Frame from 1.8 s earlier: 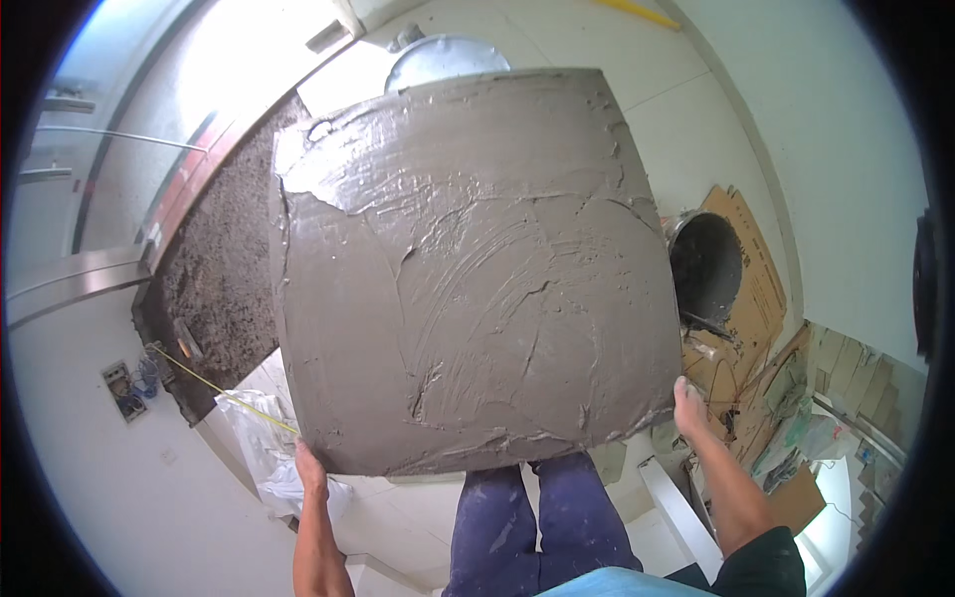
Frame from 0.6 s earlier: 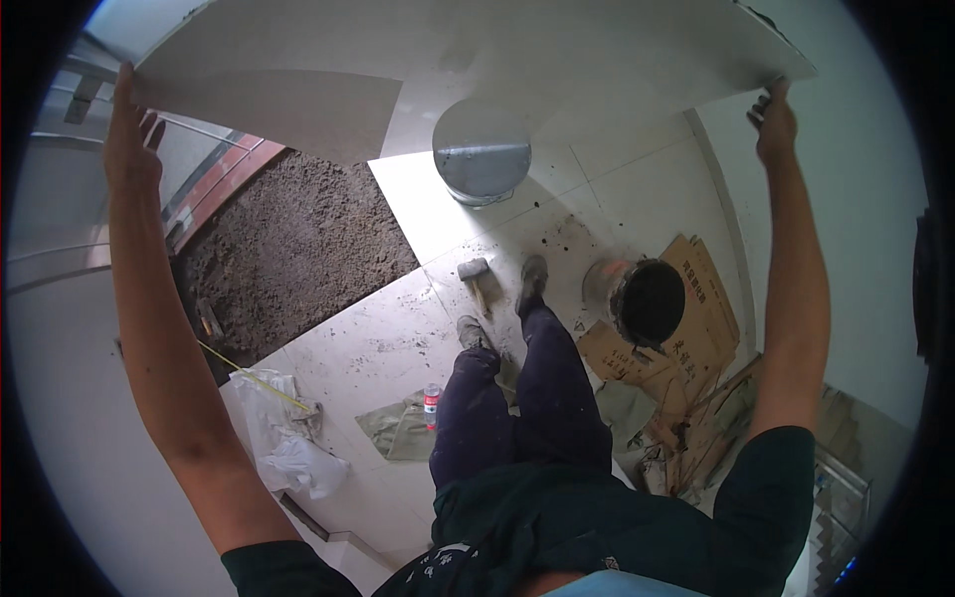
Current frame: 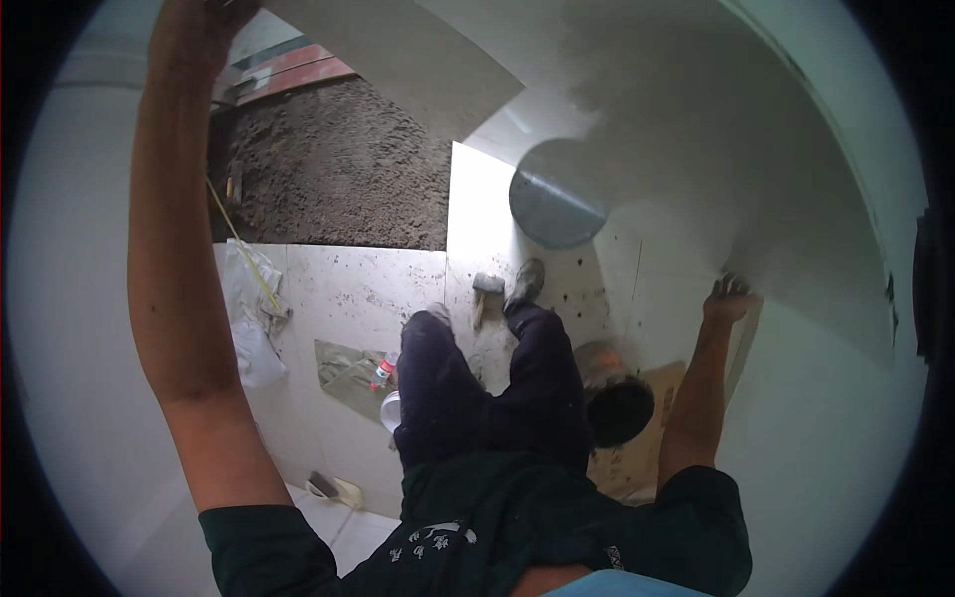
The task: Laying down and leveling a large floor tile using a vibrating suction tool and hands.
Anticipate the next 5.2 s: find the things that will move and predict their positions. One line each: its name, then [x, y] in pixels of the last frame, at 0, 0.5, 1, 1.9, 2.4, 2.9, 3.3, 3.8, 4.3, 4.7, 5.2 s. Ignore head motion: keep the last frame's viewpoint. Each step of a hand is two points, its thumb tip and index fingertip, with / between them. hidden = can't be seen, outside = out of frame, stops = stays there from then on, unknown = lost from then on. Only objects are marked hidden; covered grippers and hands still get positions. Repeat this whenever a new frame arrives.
large white floor tile: [642, 127] [633, 87] [674, 94] [573, 97] [309, 121] [227, 138] [290, 136] [360, 146] [373, 152] [382, 145] [368, 148]
right hand: [758, 290]/[744, 274] [700, 256]/[688, 253] [748, 291]/[736, 281] [777, 321]/[777, 299] [651, 204]/[651, 194] [450, 112]/[441, 102] [473, 129]/[461, 126] [492, 150]/[482, 156] [489, 158]/[479, 172] [487, 157]/[478, 167] [483, 151]/[476, 163]

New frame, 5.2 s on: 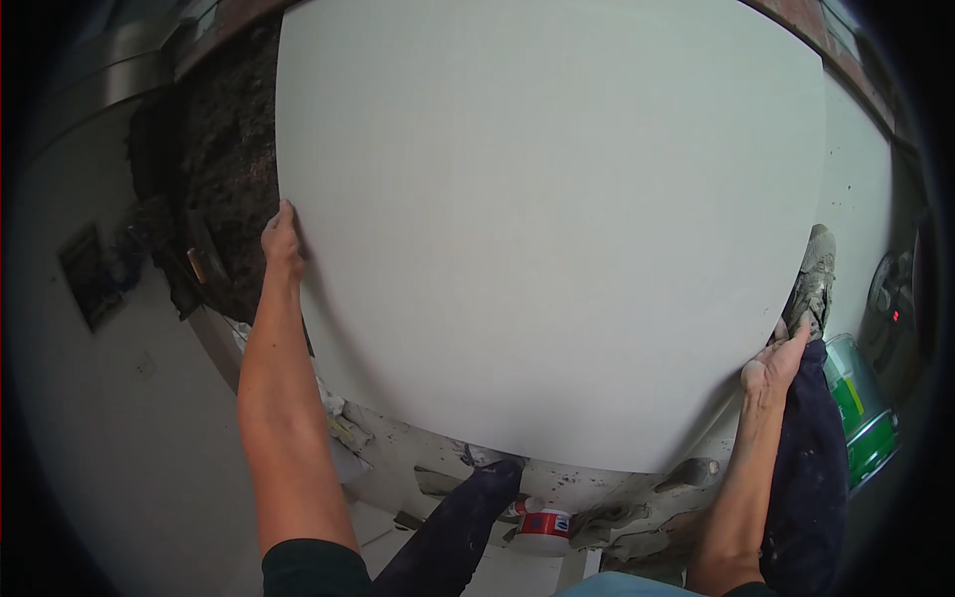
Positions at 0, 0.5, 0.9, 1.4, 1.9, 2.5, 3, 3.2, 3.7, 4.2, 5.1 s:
large white floor tile: [537, 209] [573, 189] [562, 214] [530, 324] [552, 238] [582, 209] [568, 210] [566, 218] [554, 287] [543, 298] [517, 191]
left hand: [288, 197]/[298, 205] [280, 191]/[296, 196] [272, 193]/[284, 193] [279, 201]/[288, 211] [336, 360]/[339, 354] [313, 325]/[318, 328] [308, 334]/[317, 336] [304, 334]/[313, 335] [301, 325]/[302, 330] [306, 324]/[309, 331] [443, 222]/[370, 160]
right hand: [809, 314]/[772, 300] [798, 307]/[767, 294] [796, 299]/[759, 291] [802, 286]/[766, 300] [803, 300]/[781, 298] [791, 301]/[759, 289] [770, 308]/[768, 309] [758, 308]/[763, 312] [745, 287]/[763, 303] [716, 292]/[757, 294] [592, 207]/[667, 124]

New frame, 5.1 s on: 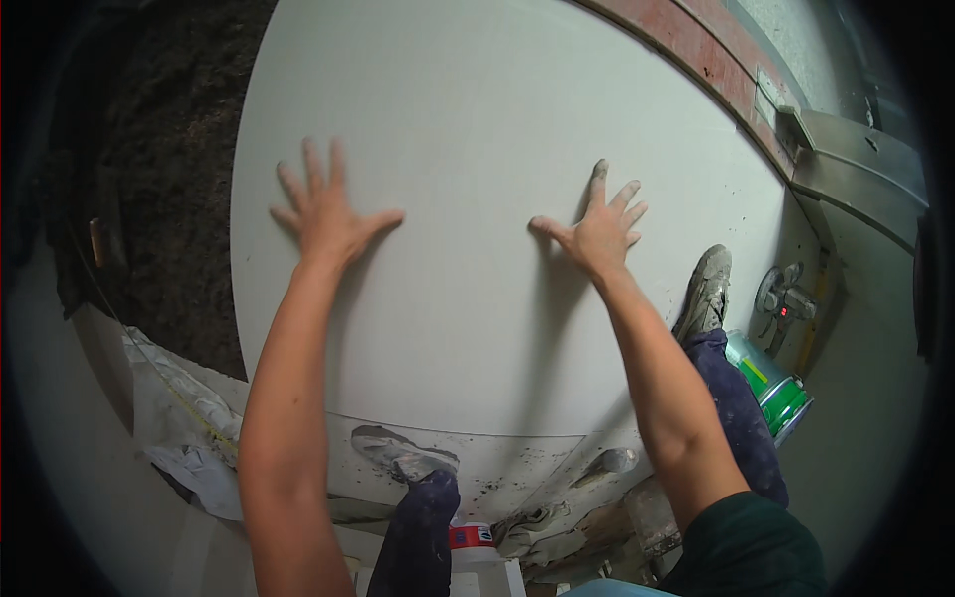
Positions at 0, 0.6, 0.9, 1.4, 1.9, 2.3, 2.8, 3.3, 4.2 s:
large white floor tile: [470, 201] [468, 191] [467, 188] [475, 247] [455, 185] stops
rubber mallet: [613, 463] [613, 463] [613, 463] [613, 463] [613, 463] [613, 463] [613, 463] [616, 458] [605, 439]
left hand: [389, 222]/[330, 144] [394, 172]/[365, 70] [399, 173]/[370, 71] [351, 154]/[318, 68] unknown
right hand: [535, 224]/[608, 166] [531, 125]/[616, 85] unknown

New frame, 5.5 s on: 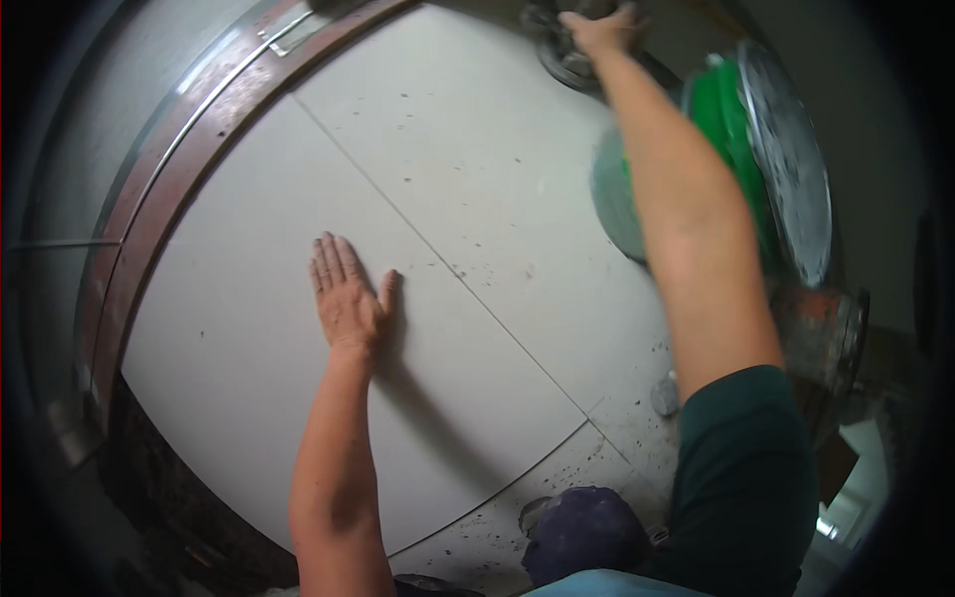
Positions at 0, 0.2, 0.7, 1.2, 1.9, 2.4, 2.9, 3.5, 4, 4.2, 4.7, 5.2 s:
vibrating suction tile tool: [579, 39] [589, 35] [264, 138] [225, 285] [398, 453] [561, 390] [336, 402] [186, 385] [179, 379] [179, 363] stops
left hand: [391, 273]/[337, 238] [398, 269]/[341, 235] [400, 264]/[341, 232] [378, 346]/[339, 312] [320, 430]/[353, 385] [435, 402]/[424, 344] [173, 399]/[151, 400] [140, 340]/[137, 320] [124, 327]/[97, 315] [228, 374]/[192, 363] unknown
right hand: [557, 24]/[610, 12] [574, 4]/[585, 5] [261, 111]/[294, 47] [254, 275]/[253, 213] [488, 476]/[500, 465] [595, 450]/[602, 446] [440, 445]/[433, 421] [251, 371]/[265, 357] [219, 376]/[237, 366] [188, 359]/[234, 355] [183, 339]/[230, 348] [183, 338]/[236, 342]

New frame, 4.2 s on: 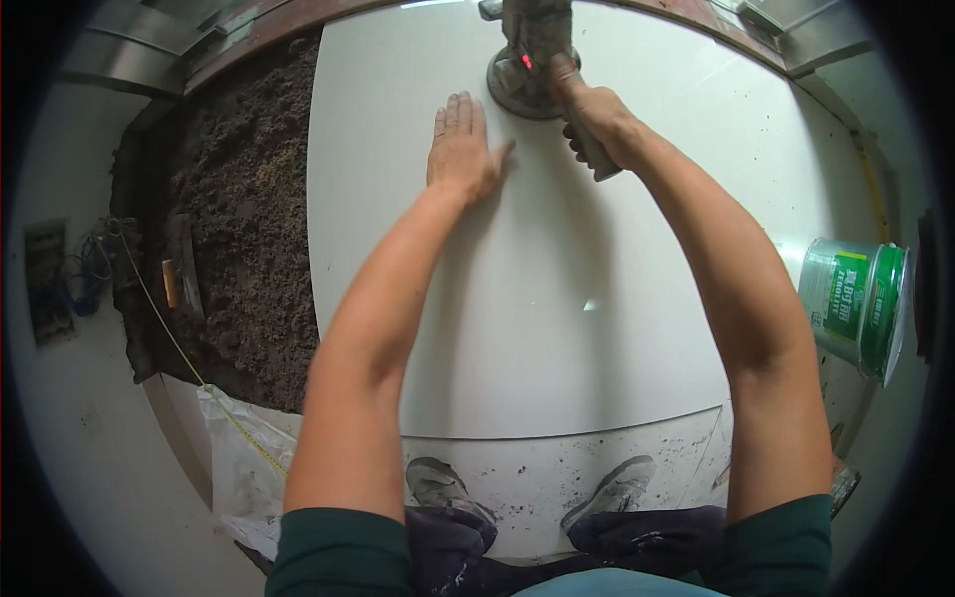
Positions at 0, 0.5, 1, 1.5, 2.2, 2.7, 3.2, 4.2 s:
right hand: [549, 69]/[561, 118] [565, 55]/[562, 111] [565, 54]/[565, 113] [572, 60]/[574, 127] [567, 64]/[573, 128] [570, 67]/[576, 134] [570, 72]/[577, 140] [572, 74]/[581, 142]

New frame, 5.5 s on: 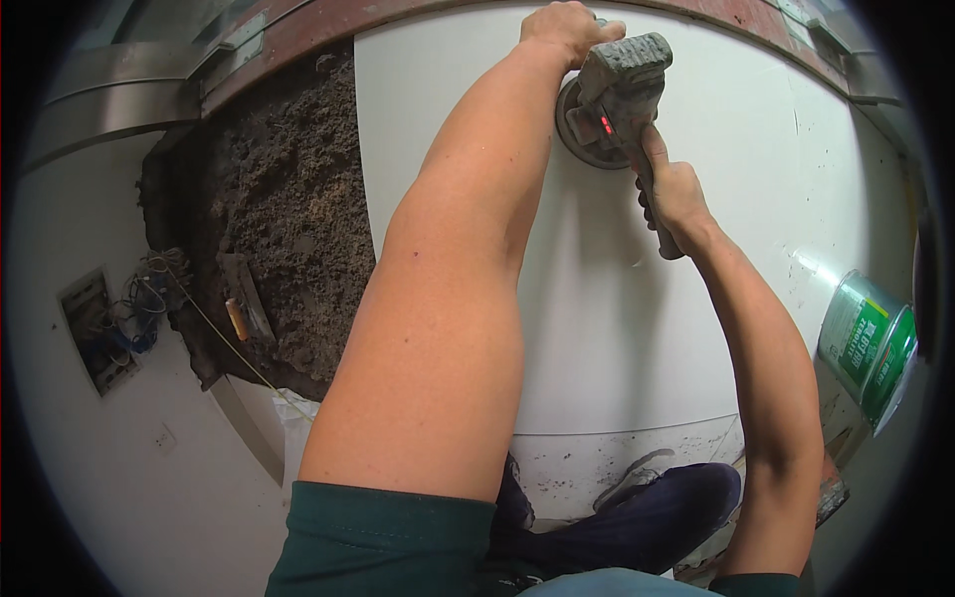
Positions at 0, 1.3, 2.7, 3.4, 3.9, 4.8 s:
vibrating suction tile tool: [615, 110] [598, 108] [587, 82] [528, 84] [637, 91] [649, 261]
left hand: [620, 26]/[585, 30] [605, 25]/[568, 28] [496, 10]/outside [485, 31]/outside [532, 431]/[511, 398] [521, 420]/[507, 389]
right hand: [646, 126]/[648, 195] [630, 128]/[632, 198] [598, 103]/[600, 134] [556, 142]/[580, 127] [629, 134]/[632, 127] [670, 324]/[674, 314]

